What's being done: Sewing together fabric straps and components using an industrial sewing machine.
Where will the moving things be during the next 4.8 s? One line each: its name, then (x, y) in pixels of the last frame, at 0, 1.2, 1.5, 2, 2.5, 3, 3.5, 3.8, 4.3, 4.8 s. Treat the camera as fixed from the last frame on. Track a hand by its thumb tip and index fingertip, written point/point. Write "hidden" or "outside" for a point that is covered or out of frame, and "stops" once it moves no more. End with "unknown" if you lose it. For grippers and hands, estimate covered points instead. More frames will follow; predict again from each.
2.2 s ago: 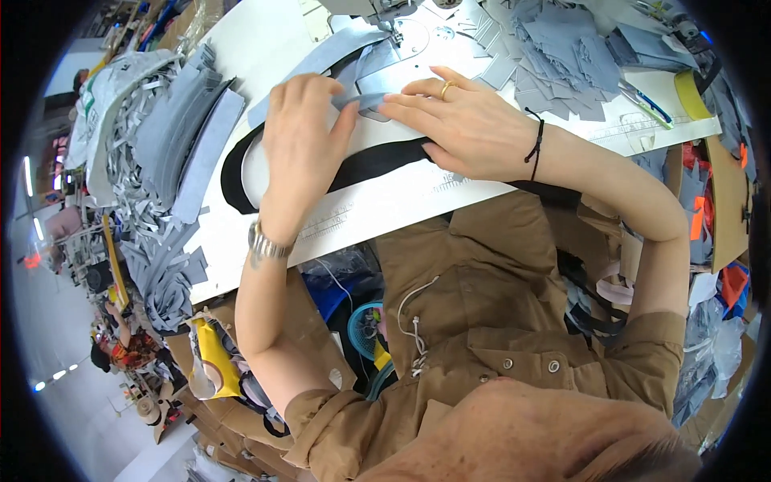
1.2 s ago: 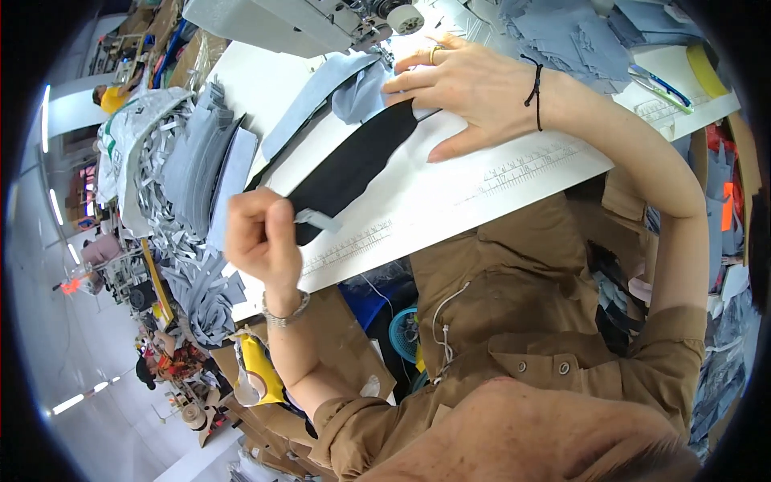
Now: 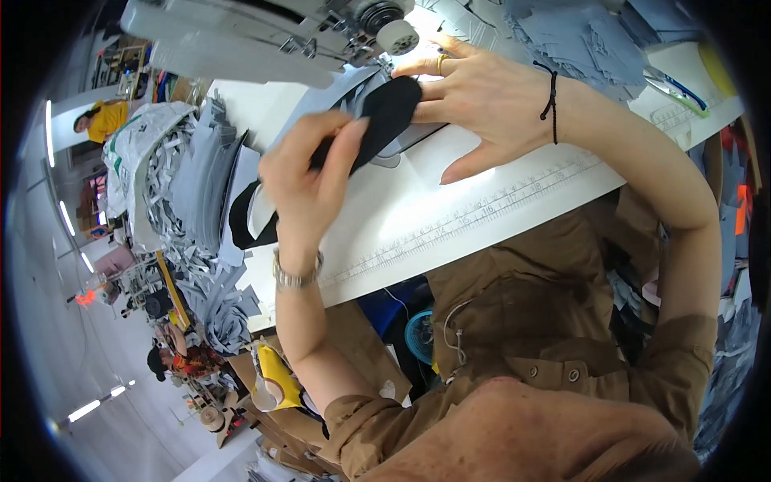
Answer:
black strap with light blue fabric panels: (255, 229) (287, 193) (290, 188) (293, 186) (289, 192) (289, 192) (327, 155) (315, 164) (316, 164) (298, 186)
narrow gray fabric strip: hidden hidden hidden hidden hidden hidden hidden (212, 248) (274, 209) (476, 176)
left hand: (355, 125)/(341, 125) (380, 130)/(400, 95) (389, 127)/(404, 94) (389, 129)/(409, 101) (392, 128)/(412, 100) (393, 125)/(409, 98) (275, 201)/(266, 194) (211, 248)/(207, 244) (342, 243)/(342, 233) (429, 144)/(427, 132)
right hand: (439, 167)/(412, 112) (448, 136)/(417, 110) (447, 135)/(410, 103) (461, 103)/(418, 92) (466, 99)/(432, 92) (461, 101)/(420, 88) (473, 86)/(429, 72) (475, 86)/(430, 74) (458, 83)/(433, 75) (437, 103)/(413, 82)

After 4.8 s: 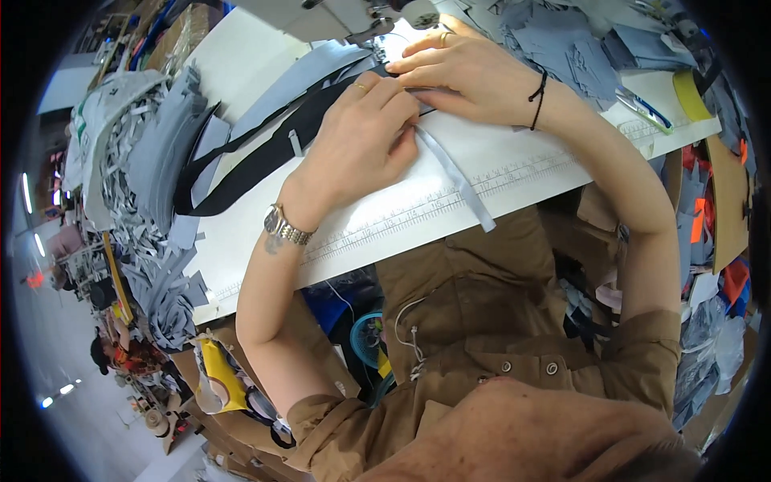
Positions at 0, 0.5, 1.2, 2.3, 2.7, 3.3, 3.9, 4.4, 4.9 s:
black strap with light blue fabric panels: (267, 159) (257, 166) (260, 162) (267, 159) (258, 166) (257, 164) (250, 171) (267, 156) (301, 116)
narrow gray fabric strip: (448, 166) (393, 102) (385, 105) (384, 100) (382, 98) (386, 78) (353, 92) (327, 105) (362, 83)
left hand: (405, 131)/(406, 119) (359, 125)/(348, 131) (374, 114)/(374, 108) (387, 106)/(380, 102) (370, 102)/(373, 97) (368, 97)/(374, 82) (374, 88)/(380, 76) (249, 116)/(243, 115) (308, 116)/(327, 93)

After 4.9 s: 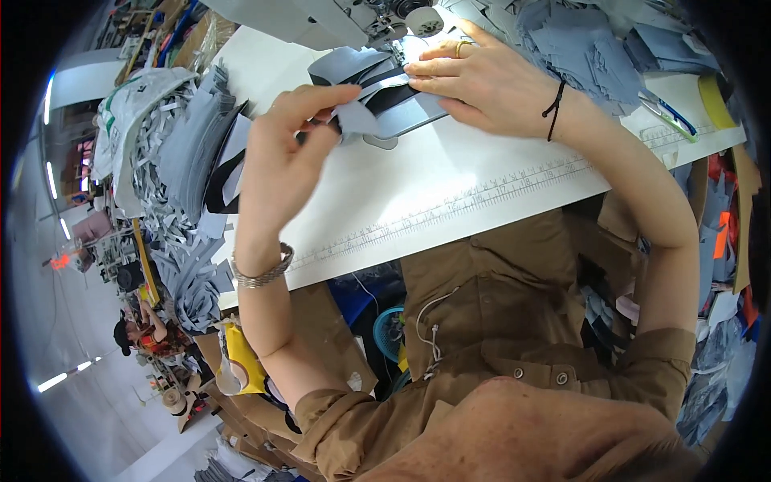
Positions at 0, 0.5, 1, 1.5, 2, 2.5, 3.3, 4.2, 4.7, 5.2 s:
black strap with light blue fabric panels: (323, 118) (288, 159) (288, 162) (288, 161) (283, 158) (283, 161) (278, 163) (375, 149) (367, 202) (375, 217)
narrow gray fabric strip: (383, 84) hidden hidden hidden hidden hidden hidden (397, 154) (436, 196) (457, 208)
left hand: (329, 119)/(347, 97) (389, 98)/(398, 80) (396, 89)/(404, 73) (392, 94)/(399, 81) (383, 86)/(396, 73) (383, 95)/(396, 76) (372, 72)/(382, 53) (372, 108)/(379, 98) (375, 84)/(375, 68) (395, 95)/(397, 89)
right hand: (445, 95)/(416, 77) (446, 100)/(427, 83) (444, 102)/(425, 84) (445, 102)/(440, 87) (441, 116)/(427, 79) (438, 110)/(420, 73) (443, 92)/(440, 75) (399, 99)/(406, 128) (444, 90)/(427, 89) (444, 79)/(430, 73)

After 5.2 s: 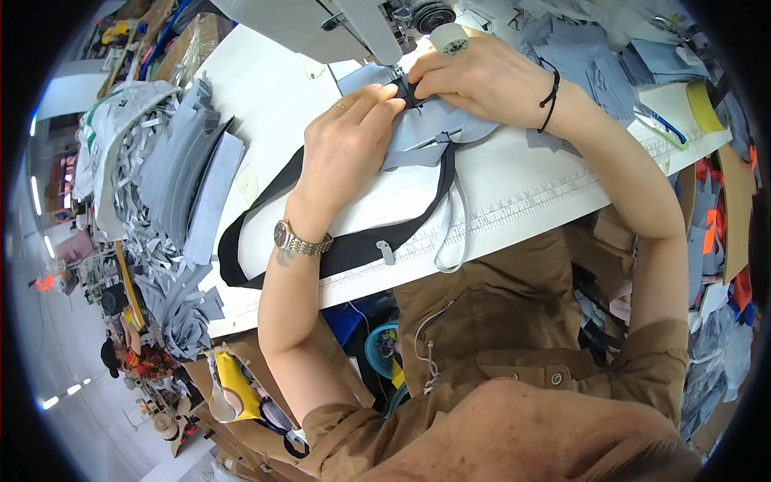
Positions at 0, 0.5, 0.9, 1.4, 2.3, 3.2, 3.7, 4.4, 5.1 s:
black strap with light blue fabric panels: (373, 241) (378, 242) (370, 239) (370, 247) (349, 146) (289, 146) (281, 148) (284, 160) (373, 293)
narrow gray fabric strip: (458, 229) (458, 229) (455, 224) (452, 225) hidden (309, 116) (295, 98) hidden hidden
left hand: (392, 113)/(394, 106) (386, 104)/(390, 96) (374, 88)/(384, 76) (414, 139)/(403, 107) (342, 100)/(341, 91) (384, 112)/(396, 97) (371, 91)/(382, 76) (364, 149)/(354, 138) (175, 172)/(176, 159)
right hand: (443, 96)/(428, 90) (439, 86)/(423, 80) (437, 81)/(431, 66) (437, 138)/(433, 109) (425, 118)/(415, 103) (436, 85)/(425, 81) (436, 63)/(431, 57) (448, 77)/(446, 73) (480, 237)/(473, 233)

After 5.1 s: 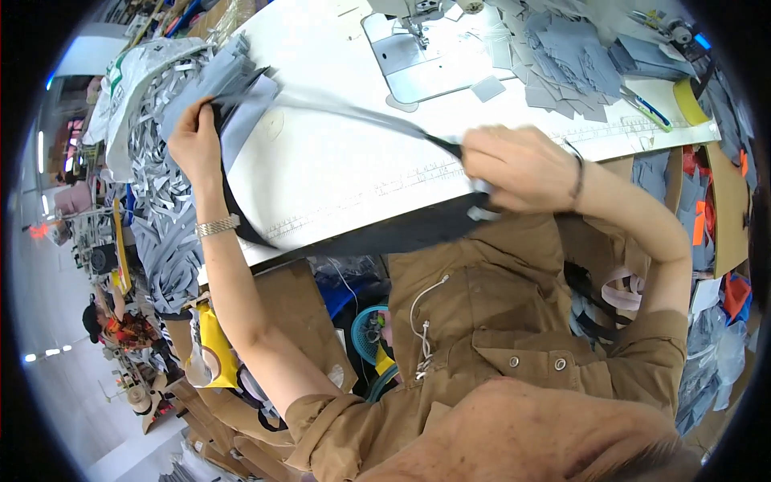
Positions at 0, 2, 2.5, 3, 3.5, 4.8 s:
black strap with light blue fabric panels: (379, 229) (445, 150) (436, 155) (435, 163) (431, 160) (408, 132)
left hand: (205, 104)/(208, 94) (419, 76)/(409, 46) (411, 69)/(402, 44) (404, 69)/(405, 47) (409, 76)/(411, 53) (400, 69)/(401, 46)
right hand: (484, 179)/(478, 169) (456, 94)/(447, 84) (454, 94)/(449, 88) (452, 104)/(445, 95) (454, 130)/(434, 110) (465, 46)/(464, 41)

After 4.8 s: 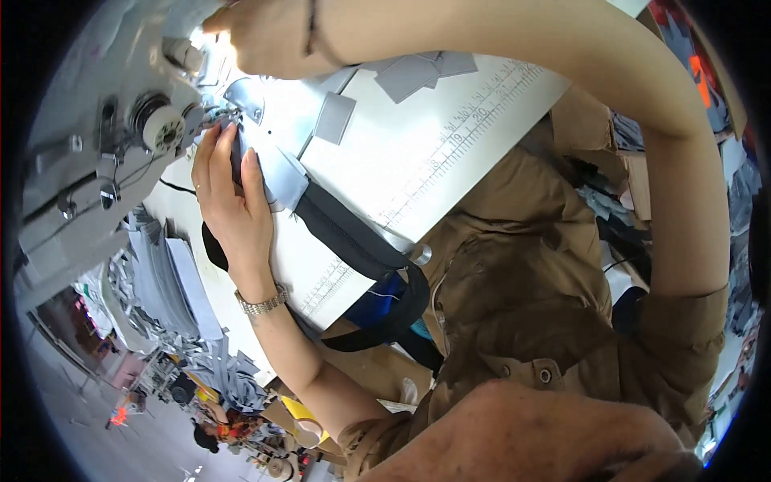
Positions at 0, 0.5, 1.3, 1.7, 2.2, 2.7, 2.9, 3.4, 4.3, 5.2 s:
black strap with light blue fabric panels: (307, 202) (305, 202) (294, 213) (295, 213) (306, 203) (320, 188) (328, 183) (320, 201) (329, 197) (326, 210)
small gray fabric label: hidden hidden hidden hidden hidden hidden hidden (255, 132) (282, 146) (277, 148)
left hand: (247, 151)/(230, 125) (247, 151)/(232, 124) (240, 153)/(223, 129) (242, 155)/(225, 130) (248, 152)/(232, 126) (256, 146)/(236, 120) (257, 144)/(237, 120) (268, 155)/(236, 137) (278, 167)/(272, 152) (267, 167)/(265, 150)
right hand: (289, 57)/(287, 50) (208, 85)/(207, 73) (290, 57)/(264, 51) (419, 156)/(405, 142) (358, 72)/(356, 63) (291, 37)/(301, 23) (346, 90)/(303, 93) (295, 129)/(294, 123) (342, 158)/(313, 157) (343, 163)/(331, 158)

